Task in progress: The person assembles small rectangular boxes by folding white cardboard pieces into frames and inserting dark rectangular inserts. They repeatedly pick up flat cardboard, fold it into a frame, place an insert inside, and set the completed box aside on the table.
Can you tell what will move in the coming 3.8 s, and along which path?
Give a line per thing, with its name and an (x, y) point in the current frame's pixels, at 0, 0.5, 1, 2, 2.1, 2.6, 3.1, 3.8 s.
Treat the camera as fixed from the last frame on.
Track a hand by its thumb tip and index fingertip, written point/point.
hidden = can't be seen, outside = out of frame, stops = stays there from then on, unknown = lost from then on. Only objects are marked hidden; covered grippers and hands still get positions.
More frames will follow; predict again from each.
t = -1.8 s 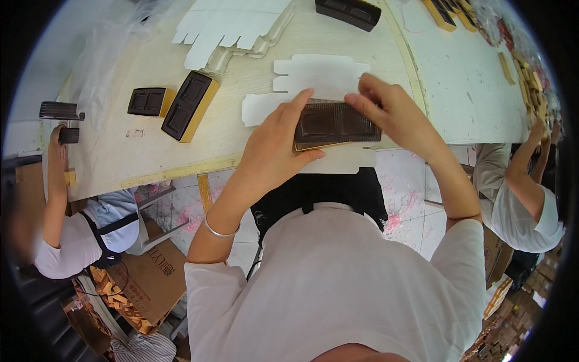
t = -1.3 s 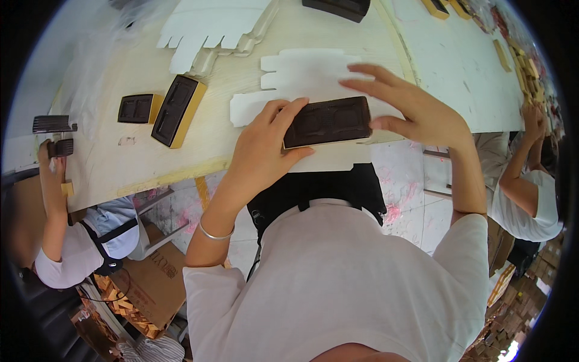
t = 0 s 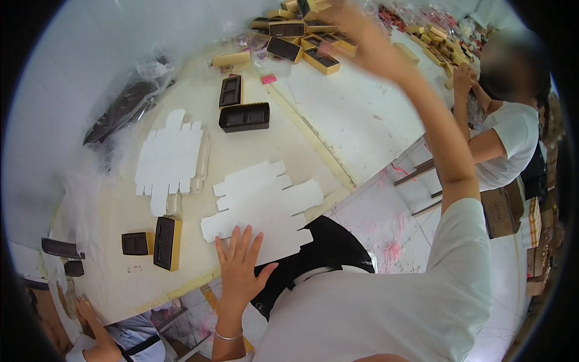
white and gold cardboard box blank: (262, 210) (264, 212) (263, 200) (250, 193) (243, 203) (265, 200) (274, 236) (264, 228)
left hand: (275, 265)/(258, 235) (273, 265)/(262, 246) (244, 230)/(241, 224) (239, 219)/(235, 221) (239, 222)/(233, 222) (262, 225)/(244, 209) (261, 224)/(267, 209) (256, 224)/(260, 208)
right hand: (317, 77)/(302, 40) (310, 236)/(298, 222) (284, 213)/(280, 205) (267, 207)/(268, 206) (263, 210)/(265, 209) (277, 262)/(271, 248) (304, 244)/(300, 238) (275, 230)/(271, 228)

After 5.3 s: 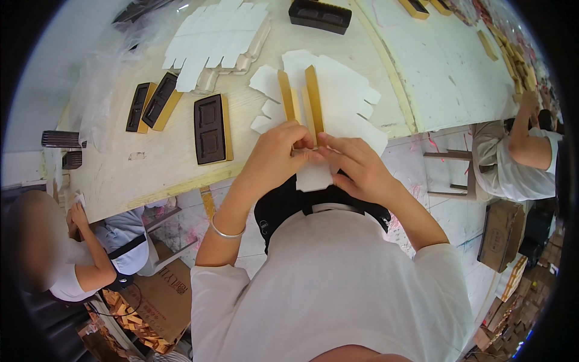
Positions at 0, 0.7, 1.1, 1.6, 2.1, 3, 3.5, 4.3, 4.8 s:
white and gold cardboard box blank: (303, 122) (303, 112) (306, 109) (327, 122) (313, 112) (295, 117) (294, 111) (295, 125) (310, 122)
left hand: (318, 155)/(309, 144) (315, 147)/(309, 140) (312, 150)/(306, 145) (291, 148)/(288, 144) (311, 158)/(308, 143) (304, 154)/(303, 148) (302, 138)/(299, 124) (291, 148)/(293, 97) (300, 147)/(285, 103)
right hand: (333, 175)/(320, 152) (325, 148)/(319, 134) (321, 152)/(320, 147) (365, 105)/(351, 85) (354, 140)/(333, 118) (337, 186)/(322, 163) (313, 135)/(317, 124) (340, 147)/(329, 143) (343, 29)/(340, 24)

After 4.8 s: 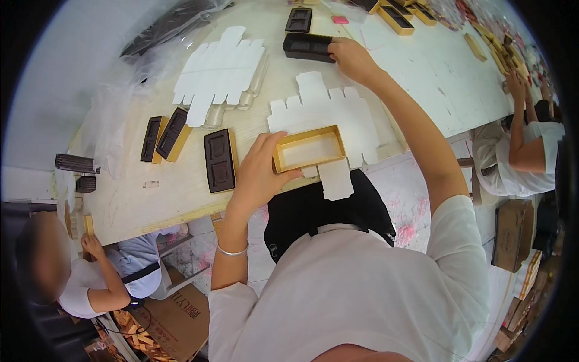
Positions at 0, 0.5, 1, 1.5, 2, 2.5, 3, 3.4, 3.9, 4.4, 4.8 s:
white and gold cardboard box blank: (309, 149) (312, 147) (321, 161) (314, 166) (314, 166) hidden hidden hidden hidden hidden hidden
dark plastic insert: (309, 46) (328, 103) (316, 146) (311, 150) (312, 150) hidden hidden hidden hidden hidden hidden
white and gold cardboard box blank: (324, 116) (324, 116) (324, 116) (324, 116) (324, 116) (324, 128) (308, 131) (310, 137) (311, 138) (309, 137) (309, 130)
left hand: (302, 174)/(285, 134) (305, 171)/(285, 129) (308, 173)/(297, 134) (305, 177)/(294, 130) (306, 174)/(302, 136) (313, 197)/(294, 152) (319, 212)/(313, 169) (319, 198)/(317, 173) (320, 196)/(310, 174) (320, 190)/(310, 172) (304, 154)/(302, 146)
right hand: (334, 57)/(331, 52) (349, 84)/(340, 81) (360, 139)/(333, 120) (352, 152)/(328, 143) (344, 171)/(325, 151) (410, 23)/outside (372, 168)/(348, 148) (344, 186)/(338, 158) (355, 176)/(349, 164) (352, 168)/(348, 160) (340, 159)/(336, 150)

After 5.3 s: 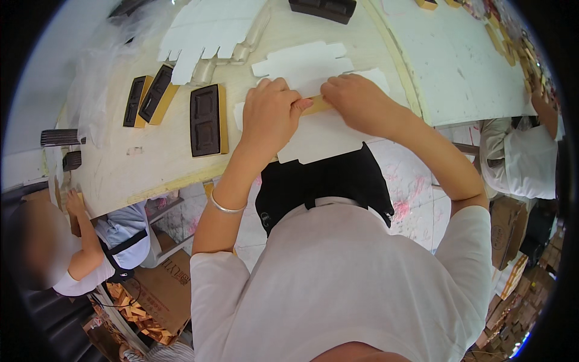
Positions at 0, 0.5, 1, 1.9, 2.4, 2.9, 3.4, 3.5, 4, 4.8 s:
white and gold cardboard box blank: (309, 81) (314, 104) (322, 120) (313, 116) (309, 122) (307, 116) (305, 111) (306, 109) (303, 104) (315, 101)
left hand: (309, 102)/(297, 104) (301, 110)/(294, 102) (324, 109)/(325, 88) (291, 105)/(312, 86) (289, 138)/(300, 130) (313, 165)/(305, 145) (320, 152)/(308, 144) (325, 153)/(309, 141) (312, 129)/(305, 113) (303, 131)/(301, 125)
right hand: (338, 102)/(334, 100) (323, 194)/(309, 166) (335, 138)/(332, 134) (308, 129)/(300, 129) (336, 163)/(327, 152) (328, 152)/(334, 147) (339, 166)/(323, 141) (333, 161)/(325, 142) (321, 145)/(322, 135) (342, 125)/(328, 111)

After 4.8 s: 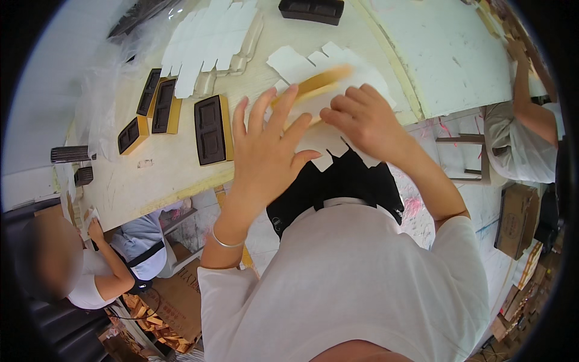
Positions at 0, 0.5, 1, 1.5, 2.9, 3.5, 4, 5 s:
white and gold cardboard box blank: (312, 104) (298, 133) (304, 125) (297, 119) (294, 116) (319, 128) (323, 112) (331, 133)
dark plastic insert: (311, 10) (311, 10) (311, 10) (311, 10) (311, 10) (309, 8) (323, 3) (329, 115)
left hand: (303, 135)/(301, 129) (297, 162)/(304, 145) (298, 159)/(292, 148) (318, 155)/(312, 146) (313, 161)/(305, 152) (296, 147)/(298, 95) (308, 140)/(291, 93) (311, 146)/(308, 96)
right hand: (341, 125)/(326, 113) (353, 146)/(333, 138) (342, 146)/(334, 138) (334, 149)/(324, 139) (324, 154)/(327, 155) (339, 19)/(335, 15) (355, 15)/(350, 8) (374, 116)/(345, 96)

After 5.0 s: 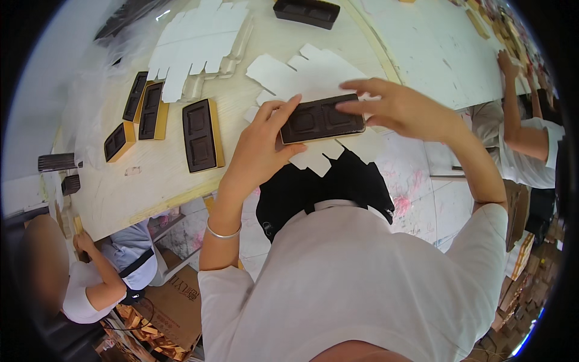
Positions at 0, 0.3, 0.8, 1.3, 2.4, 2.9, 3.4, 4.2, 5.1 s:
white and gold cardboard box blank: (323, 137) (314, 137) (313, 141) (306, 142) hidden hidden hidden hidden hidden
dark plastic insert: (321, 119) (314, 120) (318, 123) (309, 125) hidden hidden hidden hidden hidden
white and gold cardboard box blank: (312, 83) (312, 83) (312, 83) (312, 83) (312, 83) (306, 109) (303, 114) (301, 103) (327, 112)
left hand: (302, 150)/(299, 99) (304, 147)/(298, 90) (313, 147)/(318, 99) (310, 149)/(317, 102) (285, 79)/(259, 21) (311, 172)/(298, 142) (306, 179)/(301, 149) (300, 143)/(292, 133) (290, 122)/(280, 96)
right hand: (367, 118)/(337, 99) (364, 121)/(336, 111) (362, 127)/(337, 117) (342, 162)/(335, 125) (394, 143)/(382, 99) (354, 165)/(340, 126) (343, 164)/(340, 141) (333, 138)/(329, 131) (316, 206)/(306, 161)

